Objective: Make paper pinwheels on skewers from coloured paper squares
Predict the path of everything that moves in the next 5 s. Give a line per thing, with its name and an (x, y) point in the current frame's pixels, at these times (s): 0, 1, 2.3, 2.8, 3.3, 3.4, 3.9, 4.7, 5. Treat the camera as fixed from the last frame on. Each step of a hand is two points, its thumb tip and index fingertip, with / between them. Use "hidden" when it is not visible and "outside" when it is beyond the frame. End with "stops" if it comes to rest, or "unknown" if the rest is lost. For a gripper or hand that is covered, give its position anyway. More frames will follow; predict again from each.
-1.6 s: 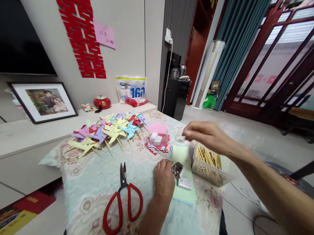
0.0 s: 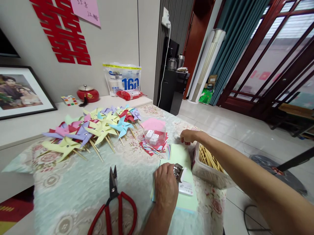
light green paper square: (179, 155) (179, 154) (179, 152) (180, 152) (176, 140) (176, 142) (175, 226) (133, 234) (133, 229)
red-handled scissors: (114, 198) (114, 198) (114, 198) (114, 198) (114, 198) (114, 198) (113, 202) (92, 195) (92, 195)
left hand: (169, 173)/(175, 166) (169, 173)/(175, 166) (170, 172)/(175, 166) (169, 172)/(175, 167) (168, 172)/(174, 166) (167, 170)/(173, 165) (146, 211)/(149, 197) outside/(132, 212) (135, 234)/(135, 214)
right hand: (181, 146)/(181, 144) (175, 147)/(175, 145) (175, 145)/(179, 145) (182, 146)/(185, 143) (182, 136)/(183, 136) (182, 137)/(182, 136) (185, 210)/(181, 201) (141, 211)/(148, 204) (142, 221)/(141, 185)

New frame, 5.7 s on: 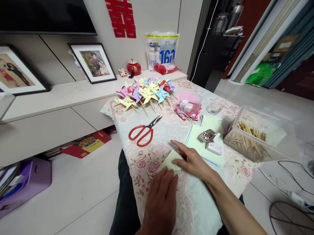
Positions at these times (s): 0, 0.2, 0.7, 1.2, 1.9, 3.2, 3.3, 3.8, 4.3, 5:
light green paper square: (170, 163) (171, 168) (169, 167) (172, 167) (172, 170) (173, 164) (173, 163) (176, 167) (175, 169) (171, 172)
left hand: (168, 189)/(176, 178) (173, 199)/(181, 188) (186, 197)/(182, 180) (186, 196)/(181, 179) (183, 202)/(178, 184) (176, 188)/(176, 173) (177, 188)/(177, 173) (178, 196)/(180, 174) (181, 197)/(181, 175) (170, 169)/(169, 160)
right hand: (173, 161)/(170, 141) (176, 161)/(170, 144) (174, 164)/(169, 146) (189, 168)/(179, 162) (182, 187)/(177, 176) (185, 168)/(178, 165) (184, 168)/(178, 165) (184, 168)/(177, 164) (185, 169)/(176, 167) (177, 165)/(172, 160)

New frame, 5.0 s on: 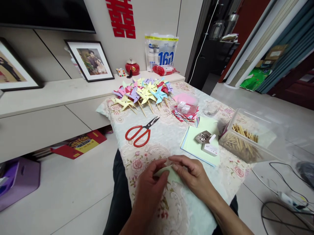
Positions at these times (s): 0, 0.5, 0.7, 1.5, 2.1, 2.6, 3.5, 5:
light green paper square: (168, 172) (166, 166) (168, 166) (169, 165) (169, 165) (168, 167) (166, 171) (168, 169)
left hand: (167, 170)/(166, 160) (168, 166)/(167, 159) (170, 175)/(165, 157) (168, 169)/(166, 162) (166, 169)/(165, 163) (167, 168)/(162, 160) (170, 169)/(169, 172) (165, 168)/(167, 172)
right hand: (174, 165)/(169, 161) (171, 163)/(172, 165) (173, 162)/(176, 165) (174, 160)/(178, 167) (174, 162)/(178, 167) (173, 164)/(178, 169) (173, 166)/(174, 170) (172, 168)/(171, 172)

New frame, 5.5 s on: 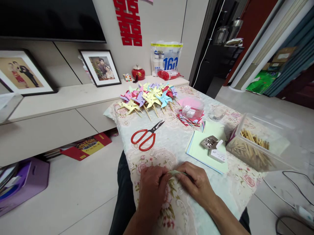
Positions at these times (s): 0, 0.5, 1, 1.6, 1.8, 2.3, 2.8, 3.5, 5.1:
light green paper square: (173, 173) (177, 178) (179, 178) (179, 176) (178, 178) (178, 180) (178, 177) (175, 169) (172, 172)
left hand: (167, 173)/(169, 176) (169, 190)/(175, 176) (180, 207)/(182, 185) (184, 213)/(182, 186) (176, 198)/(176, 179) (171, 177)/(177, 178) (173, 173)/(173, 169) (174, 179)/(177, 171) unknown
right hand: (179, 173)/(175, 177) (193, 180)/(180, 174) (187, 194)/(182, 179) (188, 203)/(180, 185) (187, 195)/(182, 182) (187, 180)/(179, 174) (185, 172)/(184, 179) (189, 179)/(178, 171) (210, 120)/(194, 152)

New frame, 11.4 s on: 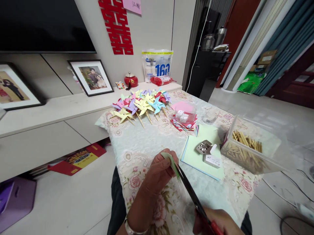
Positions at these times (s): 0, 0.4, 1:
light green paper square: (172, 164) (176, 156) (178, 155)
left hand: (171, 159)/(171, 166) (177, 154)/(174, 158) (182, 157)/(179, 151)

